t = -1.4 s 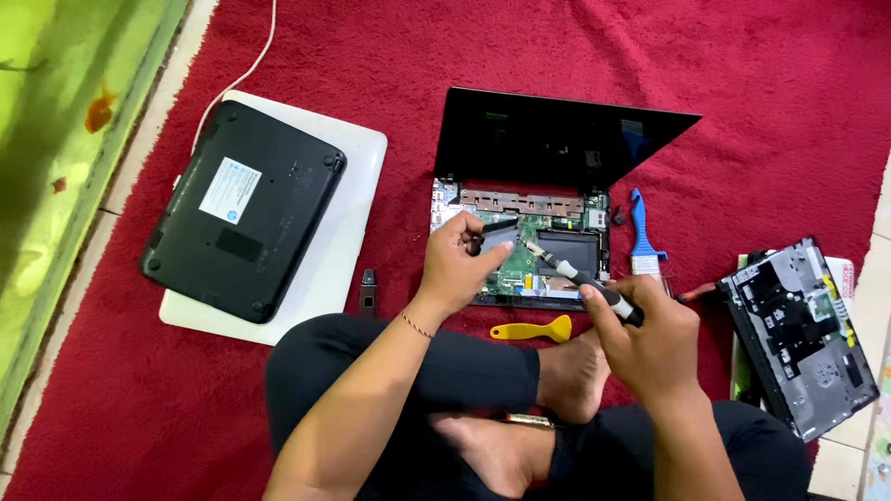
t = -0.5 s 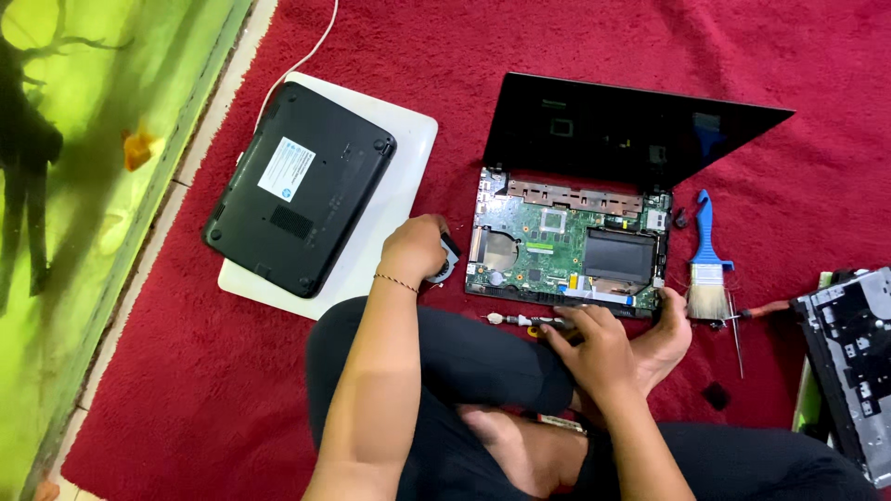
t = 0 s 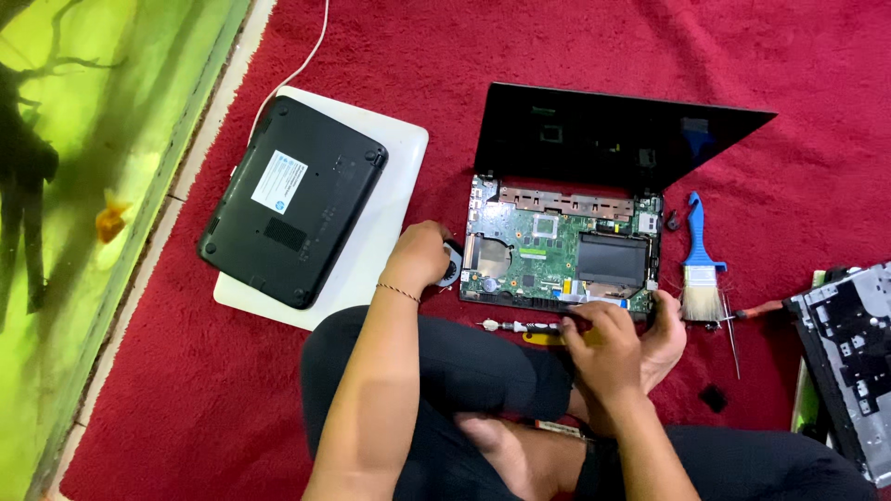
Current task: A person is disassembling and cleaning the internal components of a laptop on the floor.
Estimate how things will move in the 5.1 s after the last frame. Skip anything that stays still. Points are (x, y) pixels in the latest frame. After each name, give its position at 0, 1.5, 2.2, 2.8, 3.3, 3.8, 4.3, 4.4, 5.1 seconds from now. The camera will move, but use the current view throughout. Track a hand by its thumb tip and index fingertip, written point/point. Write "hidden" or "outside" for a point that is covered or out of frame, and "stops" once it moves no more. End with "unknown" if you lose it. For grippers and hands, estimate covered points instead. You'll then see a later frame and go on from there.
black and silver screwdriver: (536, 328) (535, 324) (535, 324) (535, 324) (535, 324) (535, 324) (560, 309) stops
left hand: (444, 250)/(446, 243) (485, 211)/(490, 198) (489, 203)/(491, 199) (481, 188)/(480, 164) (495, 203)/(487, 191) (521, 242)/(528, 223) (526, 259)/(529, 226) (527, 264)/(530, 229) (546, 280)/(558, 248)
right hand: (564, 320)/(572, 311) (604, 308)/(608, 296) (603, 307)/(604, 295) (602, 305)/(606, 296) (608, 301)/(615, 290) (570, 326)/(575, 318) (587, 311)/(597, 303) (583, 312)/(599, 310) (557, 315)/(563, 301)

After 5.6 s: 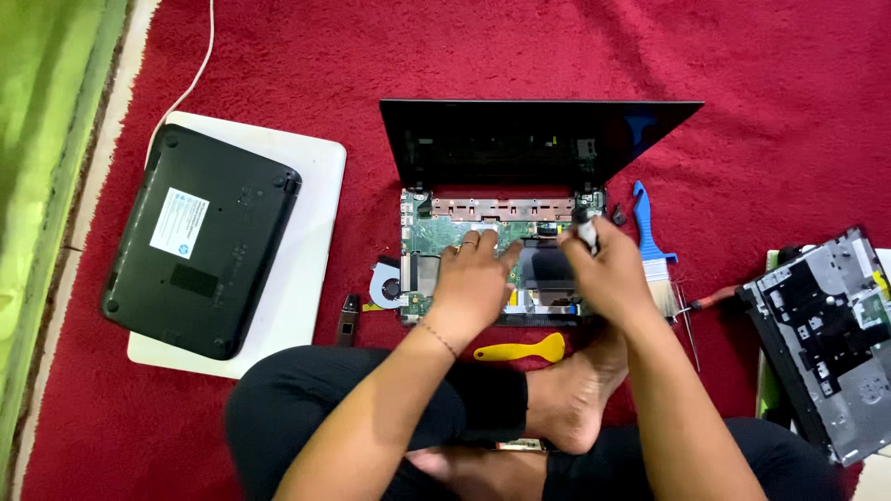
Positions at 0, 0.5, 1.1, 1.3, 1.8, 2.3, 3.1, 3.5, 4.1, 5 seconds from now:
black and silver screwdriver: (588, 234) (558, 230) (624, 234) (583, 230) (583, 227) (557, 225) (560, 216) (560, 216) (587, 223) (588, 253)
left hand: (510, 289)/(516, 250) (522, 283)/(524, 239) (523, 283)/(525, 239) (524, 284)/(530, 239) (523, 286)/(529, 240) (523, 284)/(528, 240) (523, 286)/(522, 235) (523, 280)/(520, 232) (511, 246)/(517, 221) (513, 250)/(515, 250)
right hand: (562, 239)/(566, 245) (552, 235)/(555, 221) (613, 231)/(653, 201) (591, 225)/(608, 224) (591, 221)/(605, 222) (560, 221)/(579, 224) (556, 232)/(564, 176) (571, 221)/(560, 192) (597, 231)/(604, 216) (591, 277)/(587, 235)

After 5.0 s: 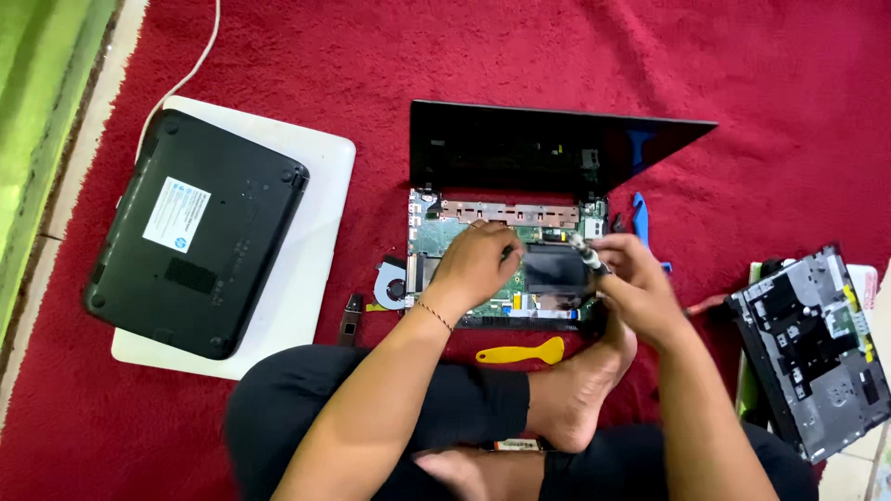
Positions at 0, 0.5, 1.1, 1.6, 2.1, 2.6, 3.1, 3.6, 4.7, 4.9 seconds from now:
black and silver screwdriver: (592, 259) (561, 238) (551, 228) (595, 217) (628, 282) (585, 297) (587, 295) (597, 301) (614, 314) (611, 312)
left hand: (518, 253)/(519, 253) (524, 269)/(519, 268) (520, 276)/(517, 273) (522, 276)/(520, 273) (516, 272)/(511, 272) (369, 256)/(372, 260) (357, 262)/(364, 268) (420, 253)/(427, 245) (517, 307)/(525, 279) (527, 275)/(541, 253)
right hand: (594, 282)/(592, 241) (551, 253)/(561, 234) (552, 245)/(555, 232) (576, 233)/(586, 232) (612, 278)/(620, 301) (581, 297)/(590, 299) (583, 296)/(592, 298) (592, 300)/(598, 302) (609, 308)/(602, 310) (605, 306)/(601, 307)

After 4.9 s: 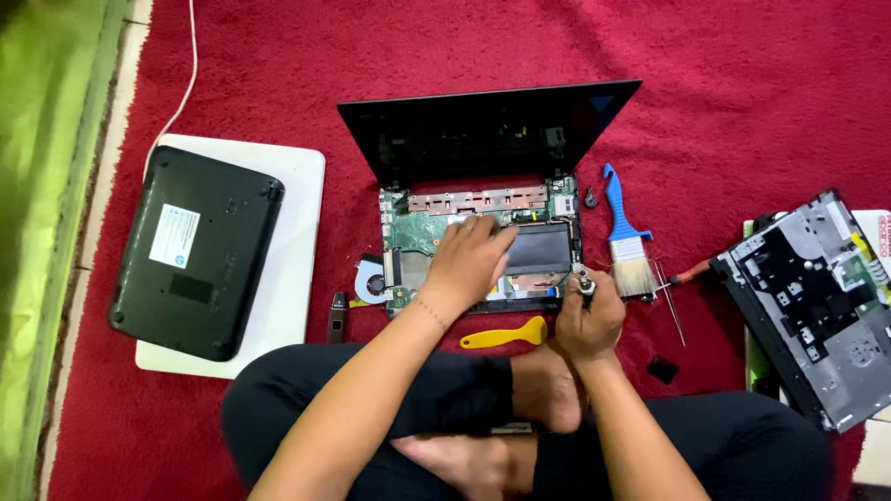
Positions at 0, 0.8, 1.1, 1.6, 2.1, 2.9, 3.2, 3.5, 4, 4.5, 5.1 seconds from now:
black and silver screwdriver: (585, 284) (580, 286) (586, 285) (586, 280) (567, 290) (560, 325) stops
blue-handled paintbrush: (622, 231) (622, 231) (622, 231) (622, 231) (622, 231) (617, 226) (657, 193) (567, 219) (587, 208) (579, 216) (612, 197)
left hand: (503, 258)/(514, 235) (534, 215)/(524, 210) (529, 227)/(527, 217) (529, 200)/(529, 196) (523, 193)/(523, 190) stops
right hand: (578, 279)/(576, 281) (567, 282)/(574, 280) (577, 283)/(577, 280) (575, 275)/(577, 272) (564, 302)/(568, 291) (604, 238)/(627, 205) (635, 193)/(665, 187) (556, 226)/(569, 215) (573, 211)/(588, 204) (568, 217)/(579, 203) (599, 201)/(608, 191)

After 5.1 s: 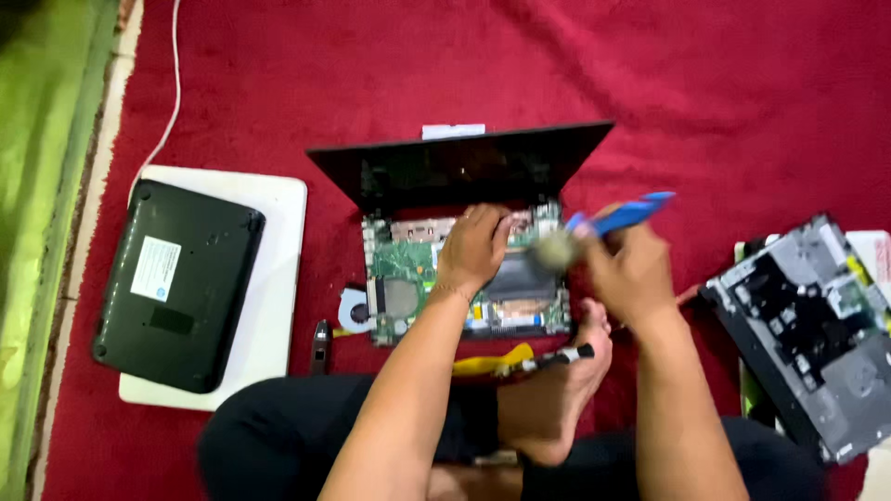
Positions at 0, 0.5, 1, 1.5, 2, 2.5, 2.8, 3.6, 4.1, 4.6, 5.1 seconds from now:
blue-handled paintbrush: (596, 228) (564, 233) (619, 216) (597, 215) (586, 230) (580, 228) (625, 238) (596, 220) stops
metal tweezers: (662, 332) (662, 332) (662, 332) (662, 332) (662, 332) (662, 332) (662, 332) (662, 332) (662, 332) (661, 316) (737, 344)
left hand: (511, 220)/(508, 218) (510, 219)/(509, 219) (508, 220)/(506, 219) (510, 243)/(512, 233) (527, 251)/(519, 228) (526, 241)/(517, 230) (524, 238)/(517, 233) (527, 245)/(519, 236) (523, 248)/(514, 236) (522, 243)/(511, 233) (526, 244)/(522, 232)
right hand: (584, 232)/(592, 222) (555, 241)/(564, 232) (608, 212)/(625, 211) (589, 214)/(601, 208) (579, 246)/(595, 246) (572, 238)/(595, 241) (606, 240)/(618, 232) (560, 310)/(557, 278) (607, 345)/(603, 318) (661, 353)/(664, 333) (768, 352)/(752, 352)

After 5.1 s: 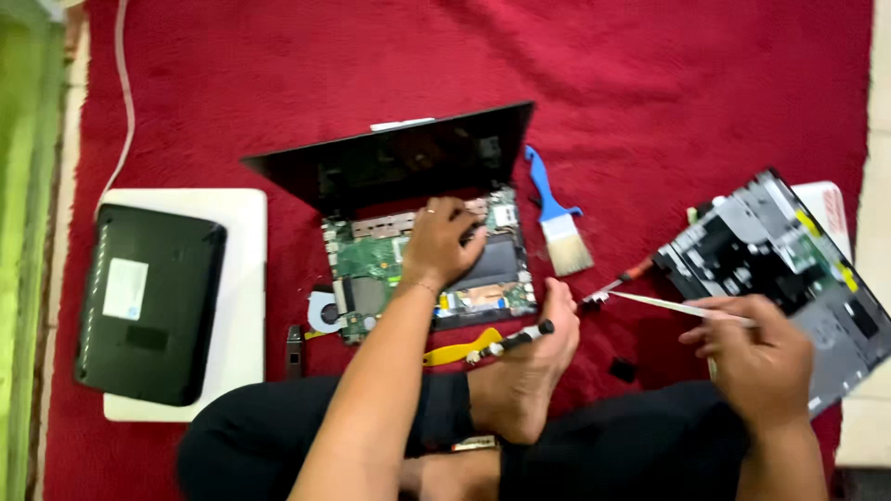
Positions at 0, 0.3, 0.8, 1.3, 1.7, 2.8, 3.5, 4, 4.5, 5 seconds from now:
metal tweezers: (682, 308) (631, 221) (539, 206) (540, 212) (531, 216) (543, 206) (536, 212) (511, 228) (519, 219) (523, 220)
right hand: (715, 313)/(700, 314) (656, 197)/(654, 209) (536, 208)/(534, 190) (526, 213)/(527, 207) (515, 216)/(518, 208) (524, 200)/(527, 192) (519, 207)/(519, 206) (493, 215)/(496, 215) (501, 210)/(501, 209) (505, 208)/(505, 208)

